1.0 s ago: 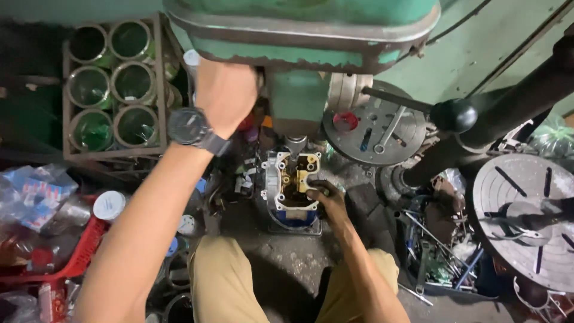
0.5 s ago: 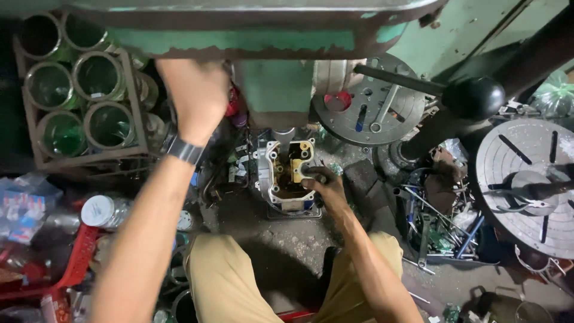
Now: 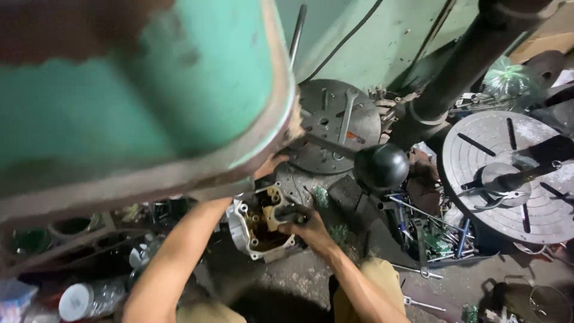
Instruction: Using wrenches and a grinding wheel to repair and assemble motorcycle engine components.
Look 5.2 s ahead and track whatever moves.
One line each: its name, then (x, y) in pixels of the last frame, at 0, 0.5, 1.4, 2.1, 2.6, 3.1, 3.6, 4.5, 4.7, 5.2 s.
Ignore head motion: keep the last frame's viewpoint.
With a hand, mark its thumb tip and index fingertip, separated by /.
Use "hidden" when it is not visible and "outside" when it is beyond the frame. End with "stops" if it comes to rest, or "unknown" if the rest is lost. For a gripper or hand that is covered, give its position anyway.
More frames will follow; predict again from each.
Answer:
aluminium engine cylinder head: (262, 222) (260, 221) (259, 217) (265, 213) (271, 209) (267, 213) (268, 214) (275, 210) (274, 210) (271, 212)
left hand: (264, 152)/(267, 140) (293, 146)/(286, 139) (225, 212)/(247, 209) (242, 214)/(249, 212) (245, 213)/(254, 210) (239, 205)/(255, 206) (242, 207)/(256, 207) (242, 208)/(252, 200) (241, 207)/(256, 205) (243, 210)/(256, 207)
right hand: (281, 231)/(280, 215) (276, 228)/(277, 213) (274, 228)/(276, 213) (286, 297)/(273, 272) (287, 233)/(298, 195) (285, 227)/(283, 209) (287, 228)/(286, 209) (289, 224)/(289, 206) (291, 222)/(290, 205) (292, 223)/(297, 201)

